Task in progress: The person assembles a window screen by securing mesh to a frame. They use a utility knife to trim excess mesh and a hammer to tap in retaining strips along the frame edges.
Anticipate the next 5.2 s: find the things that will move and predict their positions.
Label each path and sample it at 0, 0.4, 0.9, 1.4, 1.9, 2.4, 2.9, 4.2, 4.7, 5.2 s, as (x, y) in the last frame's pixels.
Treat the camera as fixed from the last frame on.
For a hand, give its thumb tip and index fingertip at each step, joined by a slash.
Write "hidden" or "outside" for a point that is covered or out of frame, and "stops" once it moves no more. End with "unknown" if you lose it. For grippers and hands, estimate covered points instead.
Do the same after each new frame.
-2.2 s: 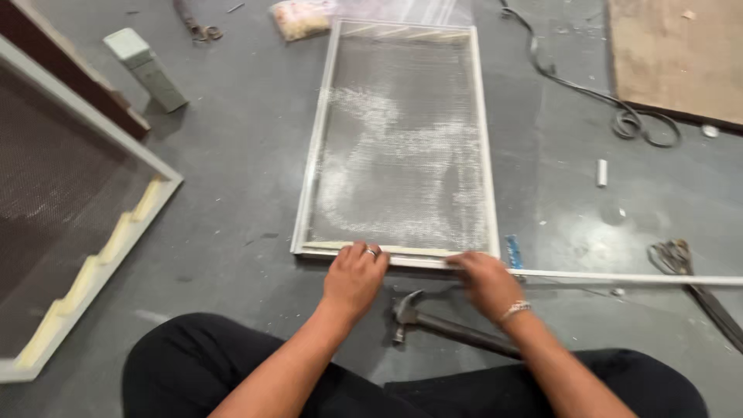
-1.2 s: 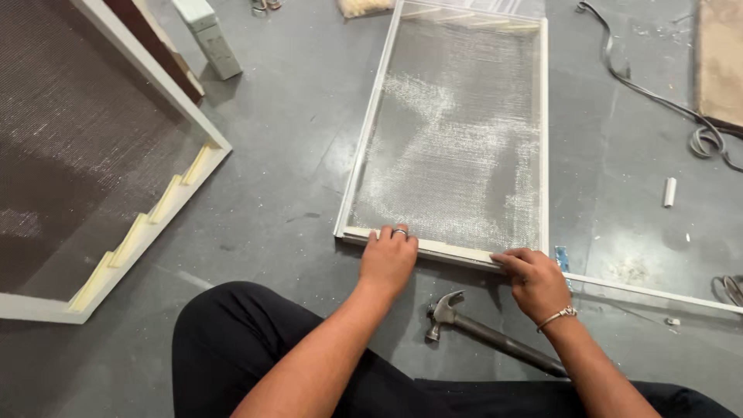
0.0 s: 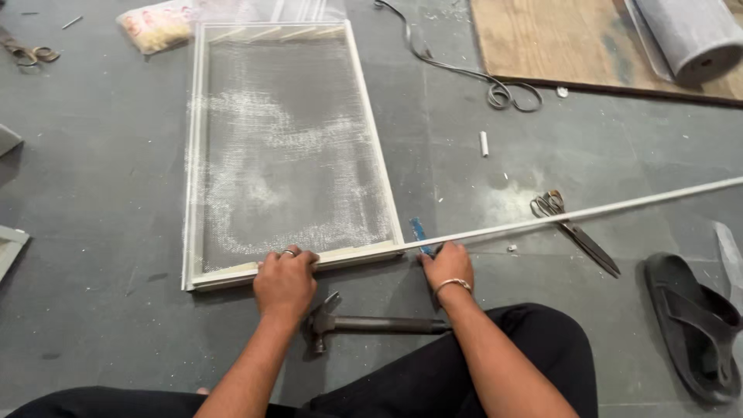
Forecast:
blue cutting blade: (420, 236) (432, 283) (407, 248) (402, 250) (400, 251) (397, 245) (393, 242) (433, 252) (398, 287) (366, 302)
long white retaining strip: (488, 231) (485, 231) (481, 228) (478, 226) (469, 227) (465, 225) (464, 221) (483, 228) (448, 272) (434, 270)
left hand: (308, 268)/(313, 261) (311, 264)/(311, 257) (310, 262)/(310, 256) (309, 259)/(312, 253) (305, 269)/(312, 258) (306, 273)/(312, 258) (306, 269)/(313, 258) (344, 263)/(351, 240) (368, 302)/(356, 300) (359, 299)/(349, 303)
right hand: (421, 257)/(442, 251) (428, 299)/(435, 280) (401, 269)/(409, 237) (403, 276)/(402, 244) (402, 275)/(402, 246) (402, 273)/(403, 244) (402, 269)/(401, 242) (431, 266)/(433, 252) (394, 294)/(400, 276) (375, 317)/(382, 313)

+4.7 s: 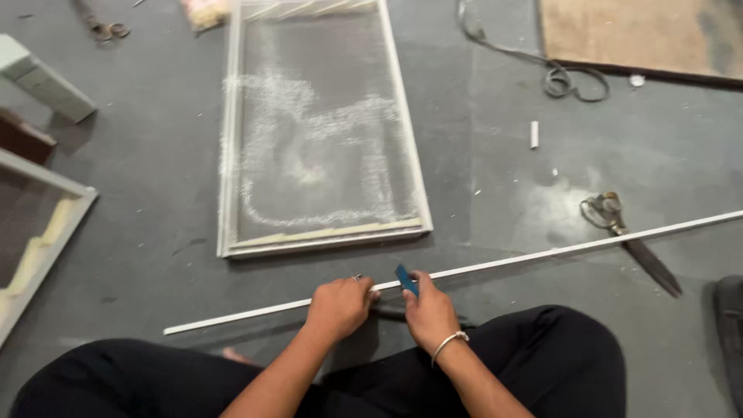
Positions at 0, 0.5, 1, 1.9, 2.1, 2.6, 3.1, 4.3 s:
blue cutting blade: (406, 280) (369, 293) (365, 279) (375, 280) (369, 277) (377, 291) (437, 239) (368, 266)
long white retaining strip: (464, 269) (424, 270) (417, 272) (437, 268) (437, 275) (444, 272) (478, 280) (423, 307)
left hand: (378, 292)/(367, 289) (369, 289)/(360, 292) (368, 293)/(363, 296) (369, 291)/(368, 292) (369, 293)/(368, 292) (368, 288)/(366, 287) (371, 277)/(367, 270) (346, 274)/(357, 258)
right hand: (405, 287)/(413, 269) (383, 308)/(391, 305) (383, 306)/(392, 305) (387, 301)/(397, 302) (388, 299)/(396, 303) (392, 308)/(397, 305) (446, 250)/(451, 245) (384, 249)/(379, 248)

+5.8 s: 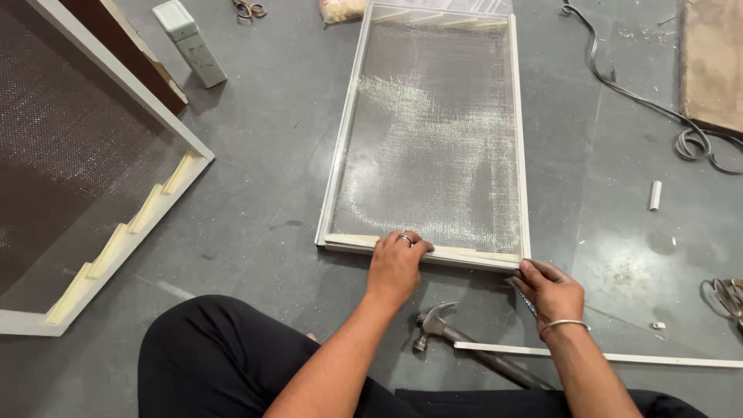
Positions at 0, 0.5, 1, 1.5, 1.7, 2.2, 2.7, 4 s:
claw hammer: (478, 352) (478, 352) (470, 336) (639, 273) (658, 252) (580, 278) (584, 268) (548, 278)
short white retaining strip: (425, 257) (423, 257) (425, 259) (415, 258) stops
right hand: (524, 264)/(523, 262) (457, 330)/(464, 312) (461, 341)/(469, 328) (624, 262)/(636, 259) (623, 246)/(622, 235) (551, 267)/(553, 263) (555, 253)/(549, 239) (519, 265)/(522, 264)

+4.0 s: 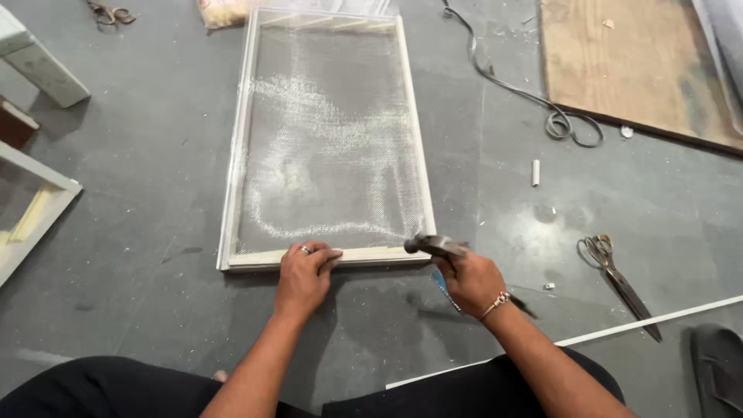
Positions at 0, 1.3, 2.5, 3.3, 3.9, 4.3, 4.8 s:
white window frame with mesh: (326, 137) (335, 139) (344, 141) (347, 145) (346, 139) (338, 135) (340, 135)
claw hammer: (457, 262) (336, 268) (268, 275) (396, 321) (417, 319) stops
short white retaining strip: (332, 262) (340, 263) (354, 266) (364, 258) stops
left hand: (331, 261)/(336, 253) (259, 263)/(238, 256) (251, 254)/(238, 261) (273, 271)/(257, 255) (272, 267)/(263, 253) stops
right hand: (432, 254)/(435, 253) (341, 261)/(342, 247) (272, 266)/(273, 255) (380, 320)/(392, 309) (435, 240)/(472, 248) (393, 237)/(439, 240) (332, 250)/(375, 241)

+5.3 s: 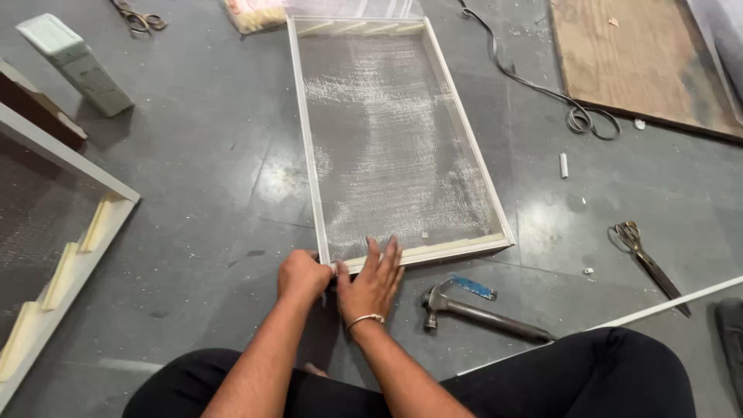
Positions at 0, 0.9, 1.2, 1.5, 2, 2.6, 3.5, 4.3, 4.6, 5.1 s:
white window frame with mesh: (390, 139) (392, 144) (392, 140) (393, 149) (397, 161) (378, 140) (409, 140) (381, 140) (368, 130) (380, 143)
claw hammer: (481, 316) (477, 313) (484, 296) (568, 238) (583, 245) stops
blue cutting blade: (474, 288) (474, 288) (474, 288) (474, 288) (474, 288) (474, 288) (566, 298) (647, 247) (540, 223) (571, 234)
large brass-handled scissors: (646, 262) (646, 262) (646, 262) (646, 262) (646, 262) (646, 262) (646, 262) (656, 257) (656, 239) (656, 239)
left hand: (333, 271)/(318, 257) (322, 253)/(310, 243) (317, 250)/(306, 241) (320, 264)/(306, 250) (320, 272)/(310, 259) (432, 265)/(424, 268) (374, 320)/(362, 297) (428, 240)/(441, 208) (430, 249)/(447, 227) (478, 252)/(488, 238)
right hand: (346, 265)/(377, 240) (440, 319)/(436, 278) (473, 297)/(456, 272) (549, 224)/(554, 206) (498, 226)/(501, 224) (493, 194)/(506, 185) (542, 305)/(544, 290) (606, 254)/(603, 248) (489, 230)/(495, 241) (543, 258)/(540, 267)

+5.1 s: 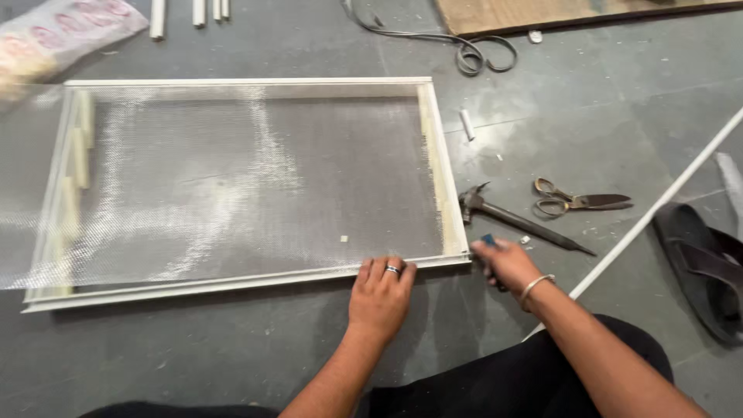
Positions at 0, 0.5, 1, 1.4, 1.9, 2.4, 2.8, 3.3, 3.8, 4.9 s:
blue cutting blade: (489, 243) (476, 245) (463, 260) (479, 263) (451, 273) (461, 256) (441, 263) (446, 263) (436, 277) (413, 295)
left hand: (400, 282)/(408, 261) (430, 274)/(443, 256) (425, 274)/(438, 257) (424, 276)/(433, 264) (414, 276)/(423, 263) (407, 278)/(417, 262) (408, 280)/(417, 261) (405, 278)/(411, 266) (382, 284)/(385, 271) (378, 277)/(383, 267)
right hand: (479, 248)/(478, 255) (468, 252)/(463, 240) (465, 265)/(455, 255) (467, 265)/(466, 255) (456, 275)/(446, 264) (449, 261)/(448, 252) (447, 270)/(439, 259) (439, 267)/(437, 258) (436, 279)/(428, 267) (415, 280)/(408, 268)

